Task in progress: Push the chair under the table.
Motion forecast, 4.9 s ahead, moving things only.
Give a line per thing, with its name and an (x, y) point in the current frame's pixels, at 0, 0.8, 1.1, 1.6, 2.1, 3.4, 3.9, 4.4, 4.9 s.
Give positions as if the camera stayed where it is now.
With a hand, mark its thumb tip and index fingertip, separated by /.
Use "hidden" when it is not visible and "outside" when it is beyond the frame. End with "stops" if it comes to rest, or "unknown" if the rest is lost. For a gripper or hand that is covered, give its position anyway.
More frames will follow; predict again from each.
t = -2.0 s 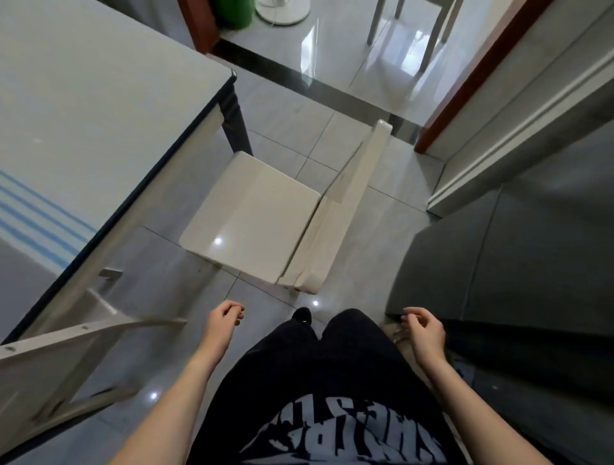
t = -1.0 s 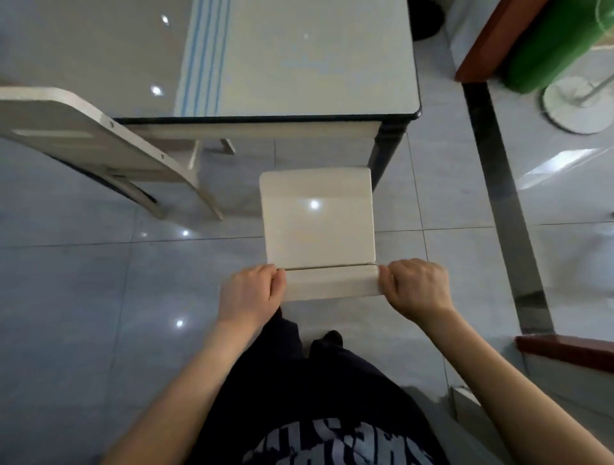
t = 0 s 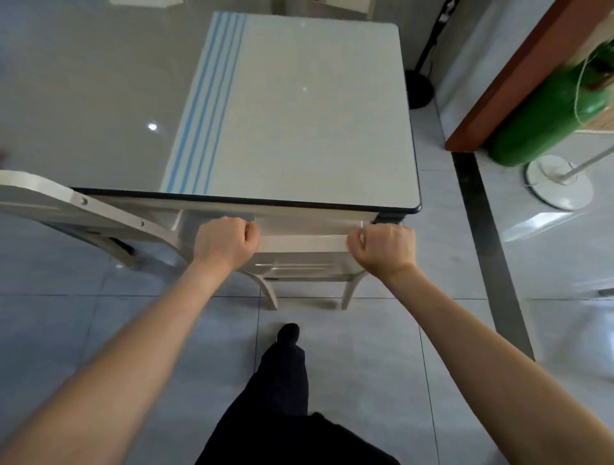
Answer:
cream wooden chair: (307, 257) (310, 222) (310, 223) (316, 229) (308, 214) stops
left hand: (251, 221)/(238, 248) (254, 163)/(243, 185) (258, 169)/(248, 188) (272, 181)/(265, 202) (369, 237)/(375, 237) (501, 205)/(503, 212) (495, 187)/(504, 191) (469, 126)/(476, 128) (452, 59)/(458, 62)
right hand: (361, 226)/(375, 252) (350, 167)/(363, 189) (353, 167)/(364, 192) (375, 185)/(382, 210) (453, 319)/(446, 314) outside outside (579, 110)/(574, 113) (546, 58)/(541, 59)

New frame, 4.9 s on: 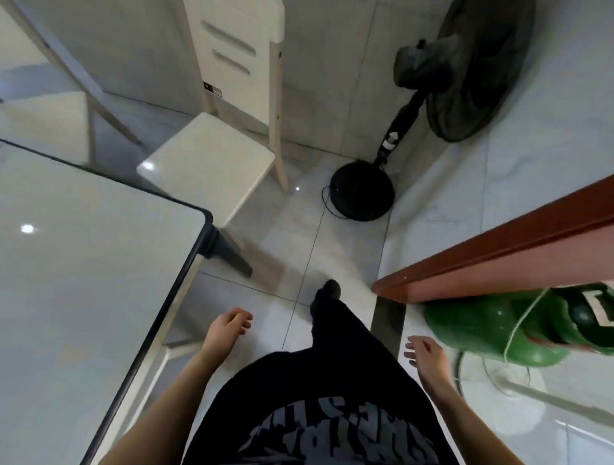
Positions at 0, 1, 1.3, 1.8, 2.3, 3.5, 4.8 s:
cream wooden chair: (228, 129) (228, 129) (228, 129) (231, 97) (226, 98) (156, 153) (157, 151)
left hand: (245, 317)/(254, 323) (238, 113)/(245, 120) (233, 47)/(239, 54) outside outside (151, 29)/(134, 47) (133, 46)/(158, 45)
right hand: (413, 342)/(404, 344) (362, 133)/(358, 138) (328, 37)/(320, 35) outside outside (74, 17)/(84, 24) (62, 21)/(74, 25)

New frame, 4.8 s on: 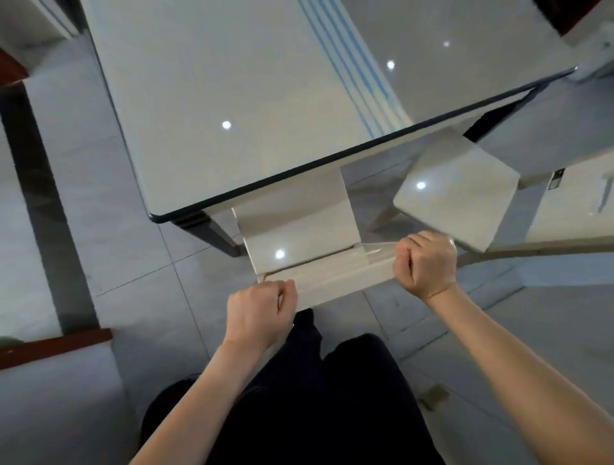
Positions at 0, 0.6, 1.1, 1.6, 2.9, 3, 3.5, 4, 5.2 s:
cream wooden chair: (312, 251) (309, 238) (301, 215) (293, 205) (272, 212) stops
cream wooden chair: (499, 197) (499, 197) (499, 197) (499, 197) (499, 197) (499, 197) (499, 197) (499, 197) (484, 192)
left hand: (287, 280)/(271, 309) (276, 252)/(270, 276) (257, 200)/(250, 222) (243, 183)/(237, 198) (366, 301)/(372, 309) (372, 301)/(379, 309) (439, 251)/(442, 259) (557, 172)/(558, 181) outside
right hand: (405, 241)/(407, 255) (388, 211)/(393, 222) (364, 152)/(373, 166) (348, 137)/(360, 156) (526, 355)/(520, 356) (539, 348)/(532, 348) (580, 340)/(572, 334) outside outside

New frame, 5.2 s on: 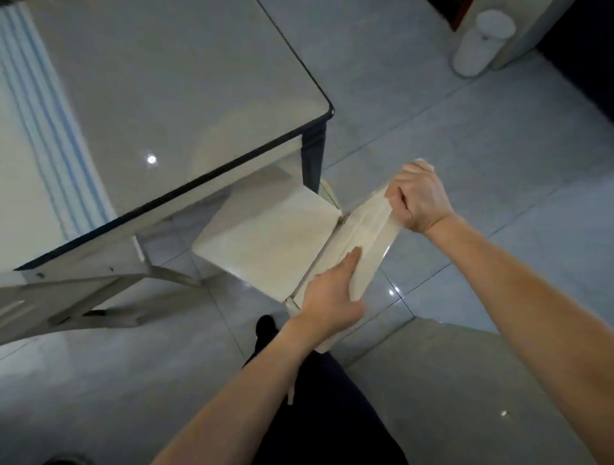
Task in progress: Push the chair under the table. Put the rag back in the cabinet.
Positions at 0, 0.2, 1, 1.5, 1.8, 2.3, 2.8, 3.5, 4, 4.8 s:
cream wooden chair: (312, 244) (289, 250) (272, 258) (272, 255) (268, 248) (258, 234) (252, 218) (238, 212) (239, 207) (212, 223)
left hand: (360, 298)/(358, 243) (298, 312)/(310, 252) (229, 319)/(234, 339) (214, 325)/(213, 355) (207, 301)/(207, 328) (171, 260)/(174, 288) (142, 229)/(146, 258) (126, 202)/(128, 232) (115, 206)/(130, 206) (233, 306)/(232, 316)
right hand: (395, 185)/(400, 200) (356, 202)/(362, 217) (319, 241)/(340, 248) (329, 249)/(351, 262) (320, 225)/(341, 236) (288, 192)/(307, 205) (259, 169)/(282, 182) (239, 147)/(260, 162) (243, 154)/(239, 150) (390, 379)/(386, 376)

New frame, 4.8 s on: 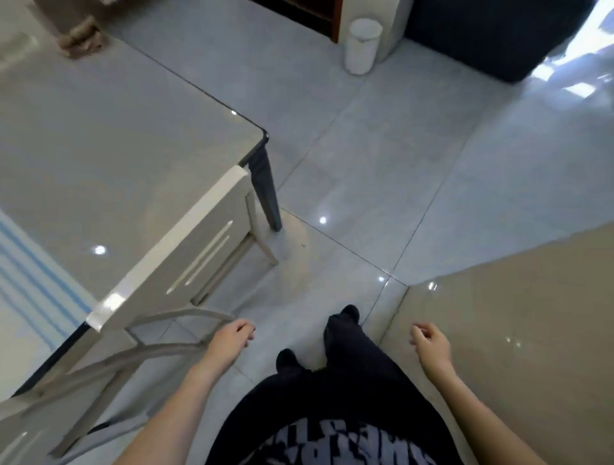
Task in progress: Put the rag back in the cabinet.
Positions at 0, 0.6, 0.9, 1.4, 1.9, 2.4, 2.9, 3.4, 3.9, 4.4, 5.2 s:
left hand: (254, 325)/(255, 335) (293, 263)/(299, 270) (319, 190)/(324, 194) (335, 108)/(342, 111) (344, 86)/(351, 88) (299, 20)/(306, 20) outside outside outside outside/(119, 6) (127, 38)/(115, 51)
right hand: (413, 330)/(409, 330) (439, 212)/(434, 214) (454, 174)/(451, 176) (462, 99)/(458, 103) (400, 15)/(403, 19) outside outside outside outside outside (80, 36)/(78, 40)

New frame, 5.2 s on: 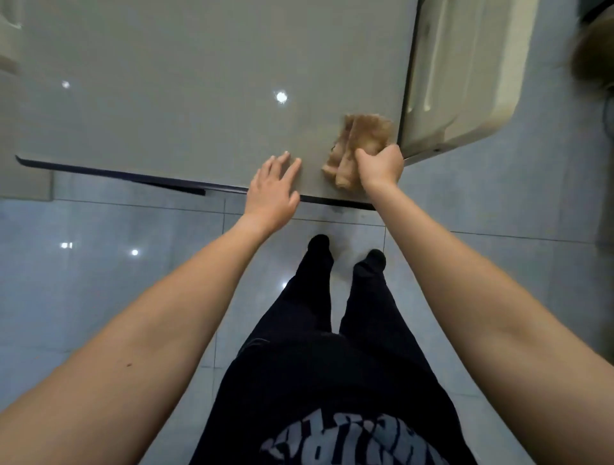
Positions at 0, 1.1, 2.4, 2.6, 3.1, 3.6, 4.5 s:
brown rag: (357, 149) (491, 391) outside outside outside hidden hidden
left hand: (293, 191)/(295, 159) (429, 261)/(433, 263) outside outside outside unknown
right hand: (358, 148)/(374, 151) (501, 395)/(501, 398) outside outside outside unknown

